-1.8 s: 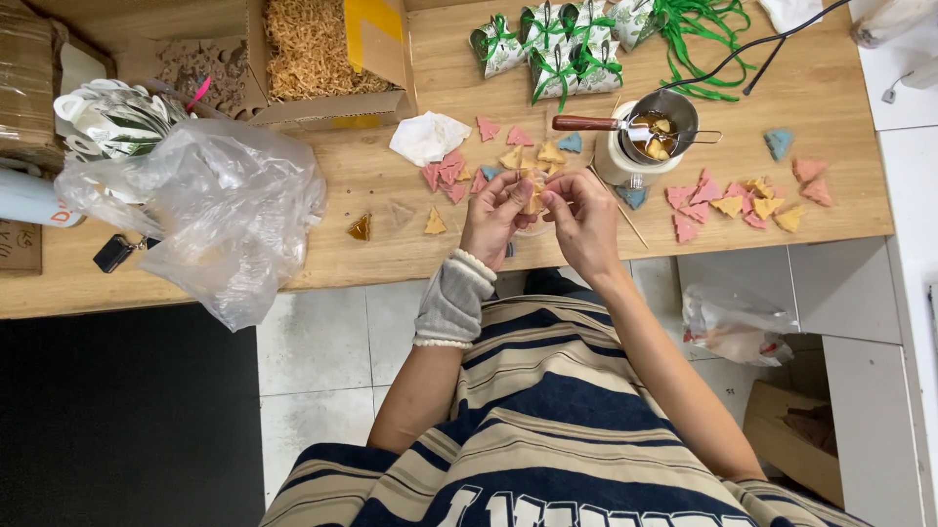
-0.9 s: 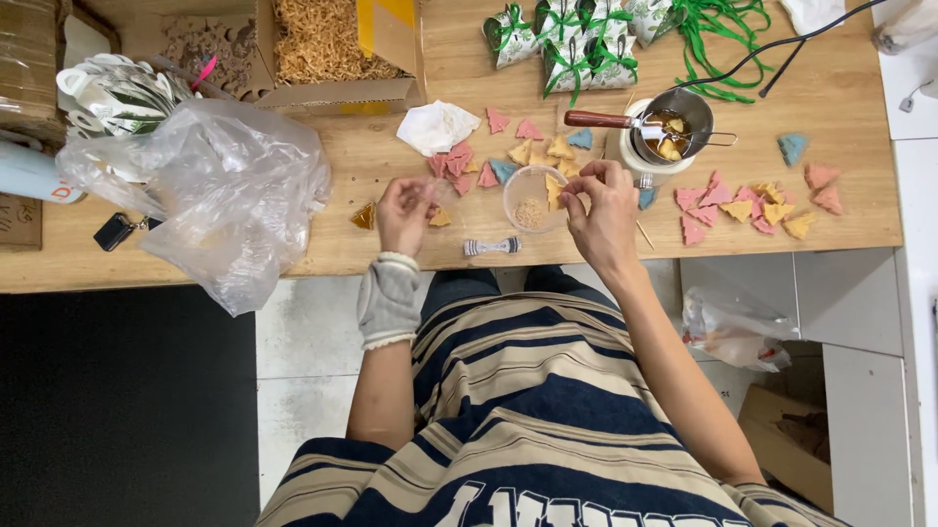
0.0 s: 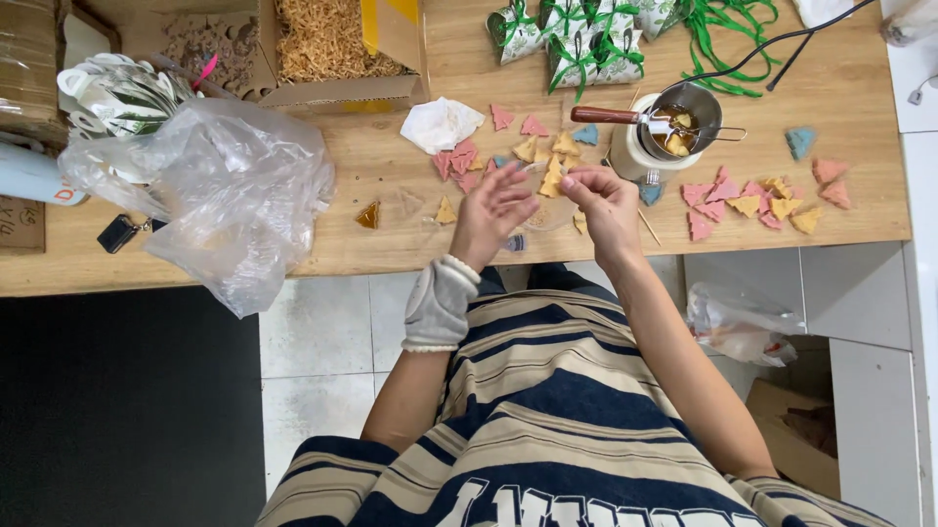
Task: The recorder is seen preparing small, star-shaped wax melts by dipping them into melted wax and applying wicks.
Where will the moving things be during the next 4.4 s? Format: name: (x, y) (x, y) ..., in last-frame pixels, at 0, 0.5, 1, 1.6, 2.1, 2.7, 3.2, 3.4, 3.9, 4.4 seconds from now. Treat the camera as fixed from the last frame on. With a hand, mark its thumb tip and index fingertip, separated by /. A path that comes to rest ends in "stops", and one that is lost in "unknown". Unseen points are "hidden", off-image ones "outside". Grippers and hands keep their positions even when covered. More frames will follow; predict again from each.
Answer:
yellow tree-shaped wax melt: (551, 179) (538, 180) (527, 181) (539, 192) (535, 195) (545, 185) (539, 200) stops
fork-like metal scraper: (509, 242) (509, 242) (509, 242) (523, 246) (595, 272) (645, 170) (616, 180) (607, 184) (614, 184) (614, 180)
left hand: (532, 201)/(512, 165) (517, 182)/(533, 164) (507, 185)/(522, 168) (516, 188)/(535, 174) (512, 182)/(537, 177) (531, 188)/(543, 176) (532, 184)/(548, 183) stops
right hand: (565, 181)/(565, 181) (581, 172)/(574, 170) (592, 217)/(599, 213) (509, 252)/(517, 268) (610, 276)/(602, 282) (636, 165)/(638, 146) (613, 175)/(604, 165) (605, 178)/(595, 170) (612, 173)/(605, 167) (609, 171)/(601, 165)

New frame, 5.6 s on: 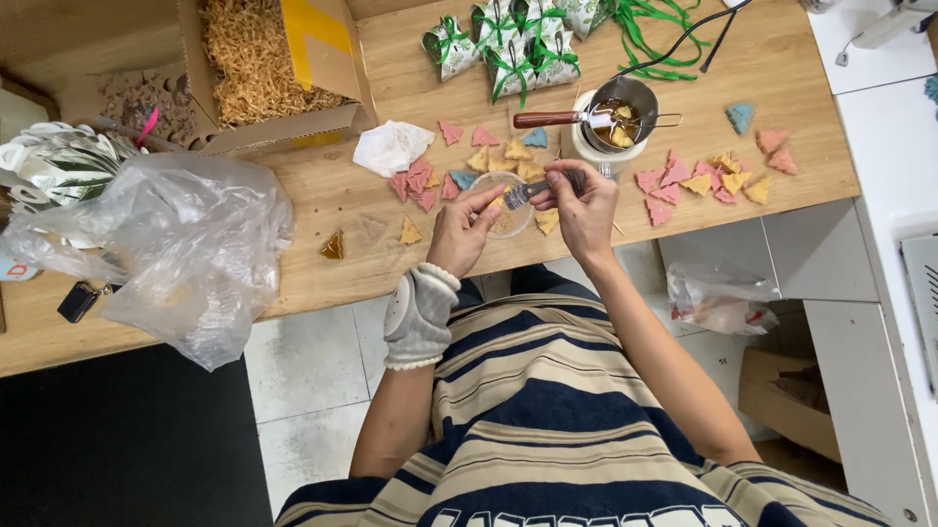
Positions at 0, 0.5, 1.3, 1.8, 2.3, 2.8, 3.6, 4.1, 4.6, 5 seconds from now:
left hand: (499, 208)/(501, 185) (491, 204)/(497, 188) (480, 194)/(495, 188) (473, 191)/(495, 191) (469, 189)/(490, 193) (480, 193)/(497, 189) (500, 202)/(506, 183) (487, 193)/(502, 190) stops

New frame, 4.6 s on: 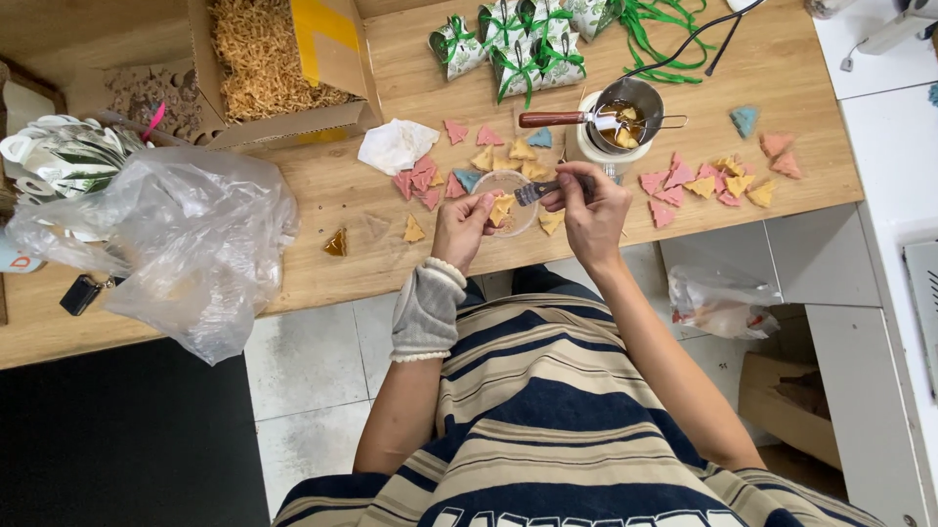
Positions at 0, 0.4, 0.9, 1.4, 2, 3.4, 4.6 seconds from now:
left hand: (489, 196)/(503, 193) (487, 194)/(502, 193) (488, 194)/(504, 194) (489, 194)/(503, 194) (489, 192)/(502, 191) (497, 182)/(511, 174) (497, 183)/(511, 173)

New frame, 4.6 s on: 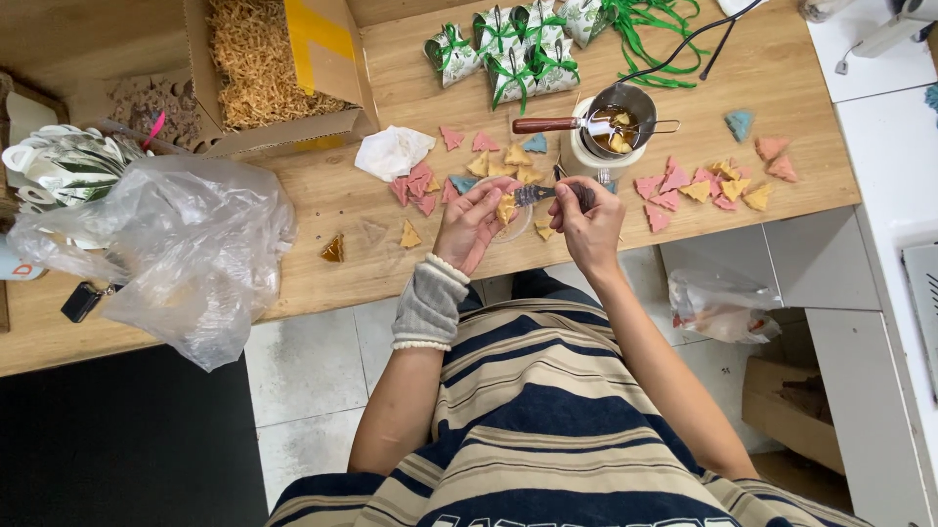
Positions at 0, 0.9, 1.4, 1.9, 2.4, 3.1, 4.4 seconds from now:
left hand: (494, 193)/(508, 182) (490, 193)/(506, 184) (490, 195)/(505, 185) (504, 208)/(509, 182) (496, 208)/(501, 184) (479, 189)/(500, 190) (473, 185)/(495, 188)

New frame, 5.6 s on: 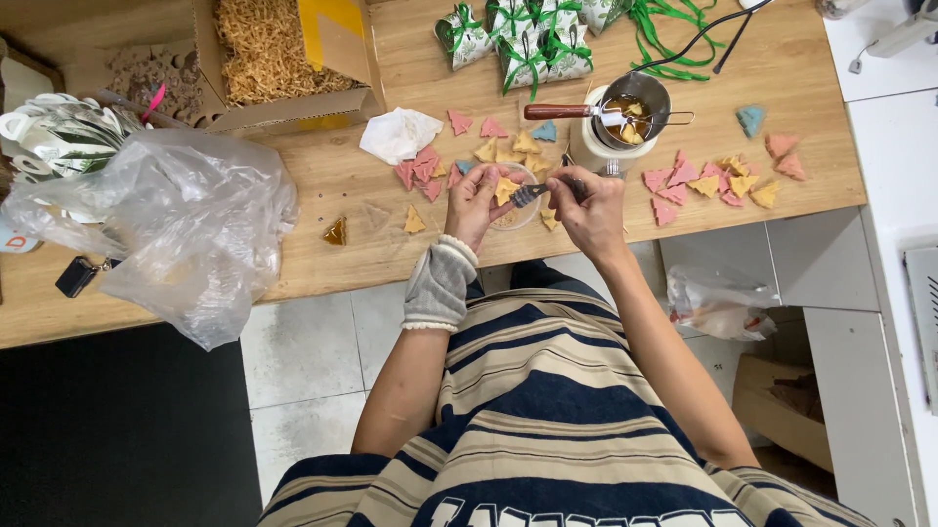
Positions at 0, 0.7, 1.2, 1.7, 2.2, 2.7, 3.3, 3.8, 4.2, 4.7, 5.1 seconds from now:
fork-like metal scraper: (547, 187) (561, 185) (557, 186) (552, 184) (558, 180) (550, 182) (557, 180) (556, 181) (559, 179) (552, 174) (554, 169)
left hand: (492, 168)/(508, 173) (504, 172)/(510, 172) (507, 206)/(503, 165) (509, 205)/(508, 170) (511, 202)/(503, 173) (512, 201)/(502, 175) (514, 209)/(509, 173) (509, 208)/(505, 174) (507, 212)/(507, 173) stops
right hand: (551, 178)/(549, 182) (568, 173)/(564, 179) (564, 169)/(561, 186) (556, 166)/(552, 179) (563, 164)/(557, 172) (556, 167)/(552, 175) (563, 166)/(558, 172) (555, 169)/(554, 176) (563, 161)/(559, 169) (559, 153)/(554, 172) (561, 148)/(555, 165)

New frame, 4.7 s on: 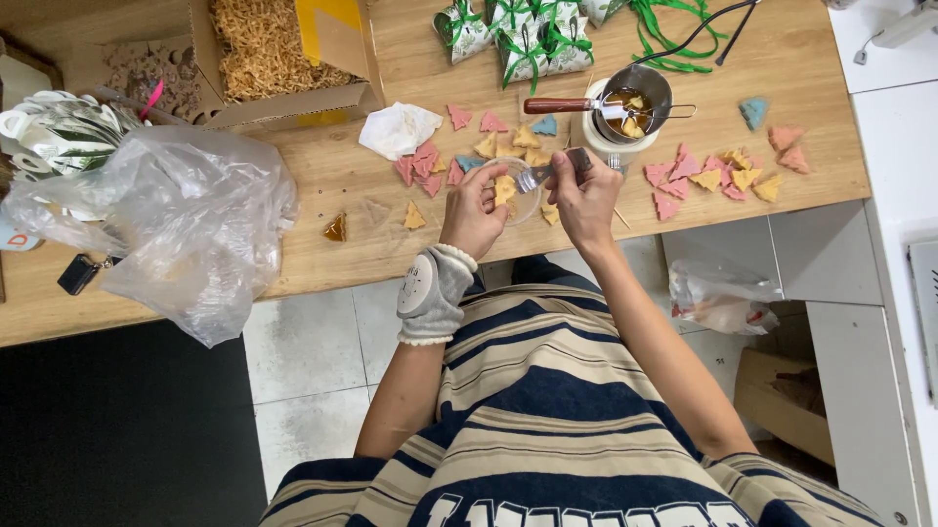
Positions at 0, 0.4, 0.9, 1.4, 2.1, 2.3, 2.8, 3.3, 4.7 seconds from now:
fork-like metal scraper: (551, 170) (553, 166) (555, 170) (543, 175) (538, 182) (552, 168) (571, 179) (573, 189) (551, 203)
left hand: (506, 208)/(507, 169) (501, 209)/(508, 166) (499, 205)/(498, 149) (503, 202)/(499, 155) (502, 206)/(502, 159) (501, 206)/(502, 160) (498, 207)/(497, 170) (499, 208)/(496, 172) (496, 204)/(489, 168)
right hand: (558, 149)/(553, 168) (560, 144)/(554, 162) (561, 149)/(557, 169) (546, 157)/(546, 170) (541, 163)/(542, 175) (555, 150)/(555, 159) (577, 161)/(573, 178) (575, 171)/(574, 188) (545, 225)/(538, 212)

